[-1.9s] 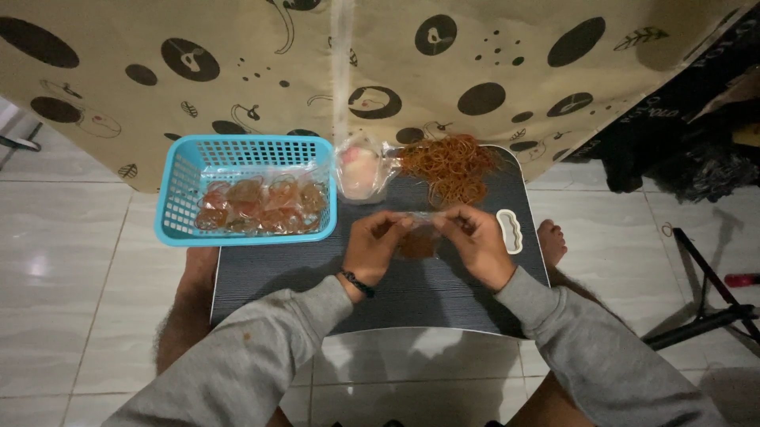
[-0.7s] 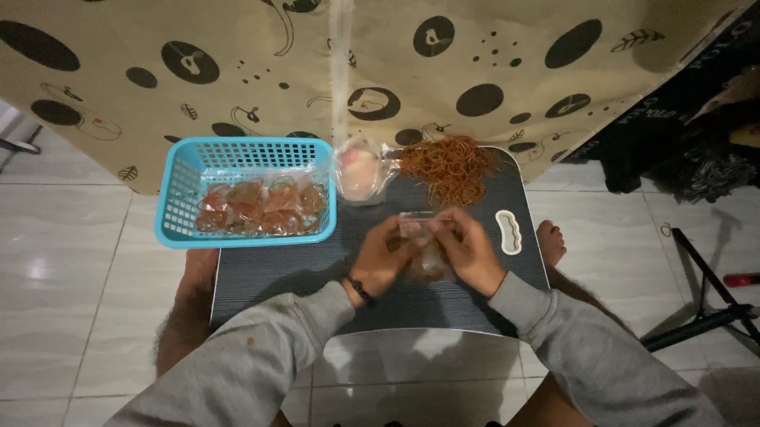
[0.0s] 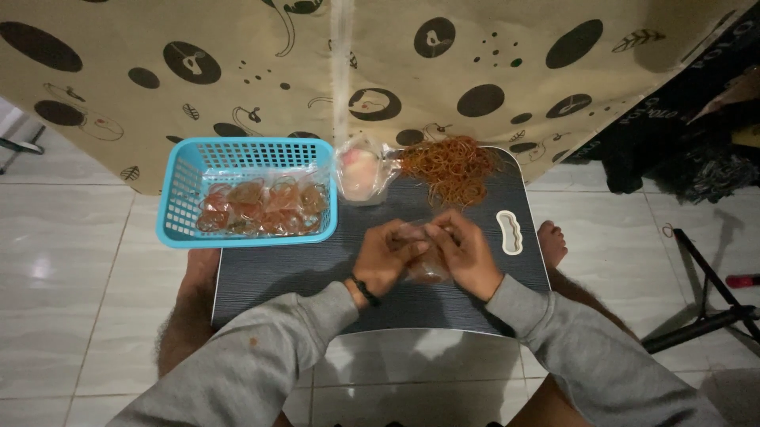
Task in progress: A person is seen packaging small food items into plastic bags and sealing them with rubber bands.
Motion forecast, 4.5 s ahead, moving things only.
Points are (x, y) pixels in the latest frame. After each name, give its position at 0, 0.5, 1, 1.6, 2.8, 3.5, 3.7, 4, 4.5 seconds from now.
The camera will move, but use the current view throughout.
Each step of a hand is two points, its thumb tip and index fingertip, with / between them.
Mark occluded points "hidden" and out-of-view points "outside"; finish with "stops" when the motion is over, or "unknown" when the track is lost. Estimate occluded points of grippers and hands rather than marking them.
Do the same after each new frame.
small clear bag filled with rubber bands: (425, 254) (414, 240) (413, 243) (415, 247) (409, 243) (216, 184) hidden hidden hidden
left hand: (427, 241)/(424, 235) (405, 213)/(412, 225) (404, 214)/(409, 229) (415, 226)/(420, 233) (405, 215)/(411, 223) (197, 158)/(195, 160) (219, 165)/(208, 152) (244, 188)/(241, 173) (260, 215)/(260, 189)
right hand: (429, 227)/(426, 231) (433, 222)/(426, 230) (432, 225)/(426, 236) (422, 233)/(419, 234) (416, 235)/(414, 240) (429, 273)/(426, 259) (426, 282)/(422, 263) (435, 291)/(427, 261) (461, 292)/(451, 262)

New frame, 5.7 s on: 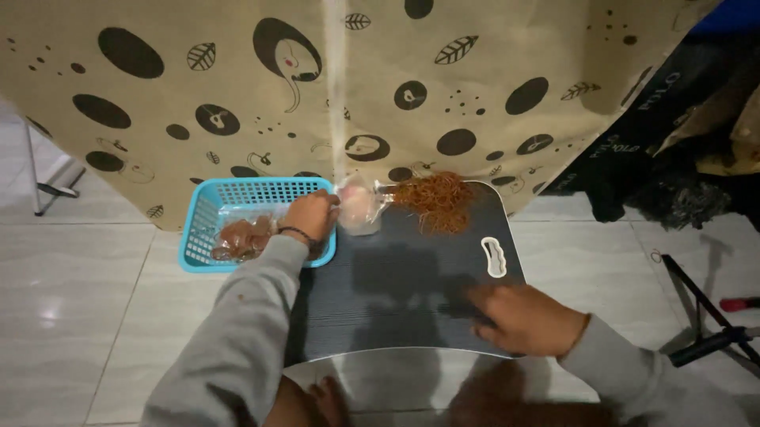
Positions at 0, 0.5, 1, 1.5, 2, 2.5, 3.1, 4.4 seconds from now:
small clear plastic bag: hidden hidden hidden (341, 192) (386, 231) (404, 234) (404, 234) (400, 228)
left hand: (337, 210)/(338, 204) (353, 209)/(352, 209) (339, 209)/(343, 210) (330, 181)/(328, 174) (376, 224)/(371, 209) (400, 238)/(403, 218) (394, 237)/(390, 240) (411, 238)/(397, 246)
right hand: (476, 330)/(470, 308) (462, 314)/(466, 291) (445, 287)/(446, 259) (418, 265)/(416, 244) (382, 269)/(393, 252) (418, 251)/(413, 245) (412, 242)/(430, 214) (420, 256)/(413, 237)

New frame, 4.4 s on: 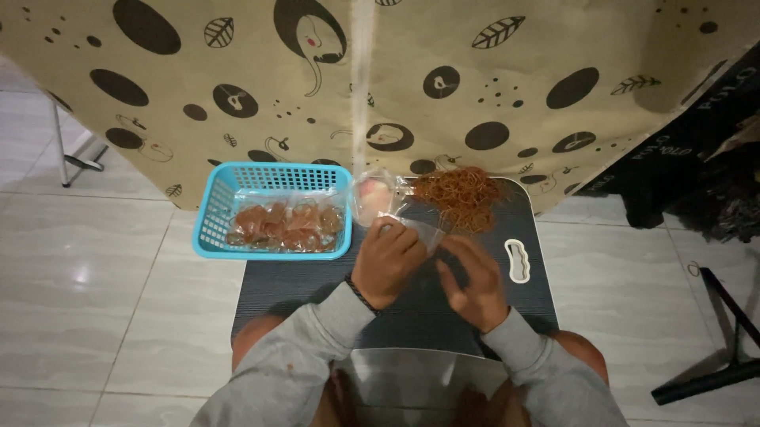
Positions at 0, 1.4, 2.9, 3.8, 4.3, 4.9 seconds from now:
small clear plastic bag: (423, 230) (424, 234) (422, 241) (405, 232) (405, 232) (406, 249)
left hand: (433, 242)/(418, 250) (408, 228)/(404, 237) (433, 241)/(439, 230) (422, 240)/(414, 222) (419, 237)/(421, 215) (419, 234)/(422, 214)
right hand: (443, 262)/(436, 242) (459, 241)/(457, 239) (426, 254)/(421, 254) unknown

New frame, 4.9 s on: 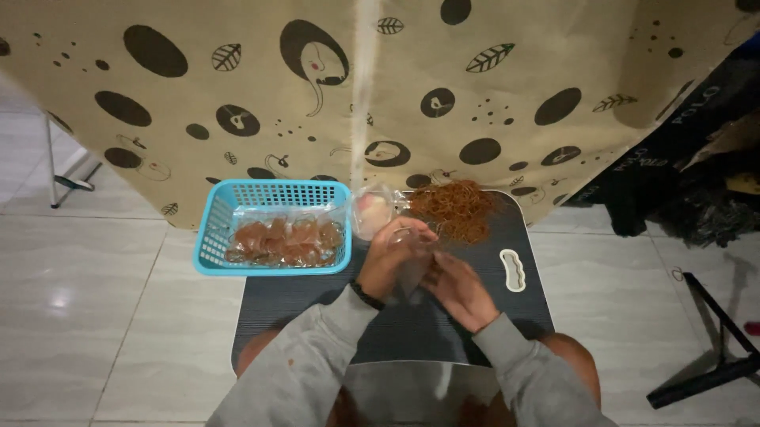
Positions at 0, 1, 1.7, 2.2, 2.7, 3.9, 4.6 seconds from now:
small clear plastic bag: (411, 261) (405, 231) (392, 233) (390, 231) (388, 231) (416, 250) (429, 272)
small bunch of orange rubber bands: hidden hidden hidden (476, 237) (468, 236) (439, 256) hidden
left hand: (423, 246)/(425, 227) (413, 237)/(412, 220) (402, 242)/(398, 225) (403, 240)/(399, 223) (406, 237)/(399, 220) (416, 258)/(419, 235) (428, 284)/(433, 259)
right hand: (439, 251)/(430, 258) (483, 246)/(482, 230) (483, 255)/(478, 252) (488, 247)/(479, 237) (479, 242)/(470, 232) (434, 266)/(434, 252) (423, 302)/(420, 282)

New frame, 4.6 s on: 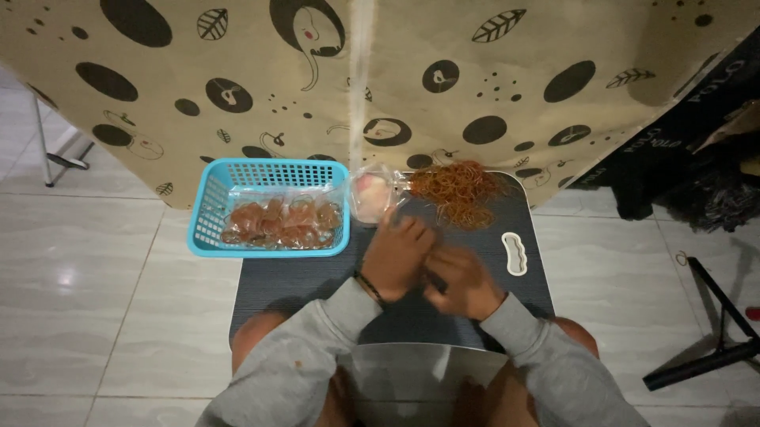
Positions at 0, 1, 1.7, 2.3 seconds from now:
small clear plastic bag: (425, 255) (397, 224) (379, 214) (395, 221)
left hand: (424, 267)/(429, 242) (428, 226)/(408, 203) (409, 213)/(390, 197) (412, 223)/(404, 207)
right hand: (419, 286)/(416, 265) (454, 229)/(451, 213) (445, 238)/(453, 241) (456, 217)/(458, 212)

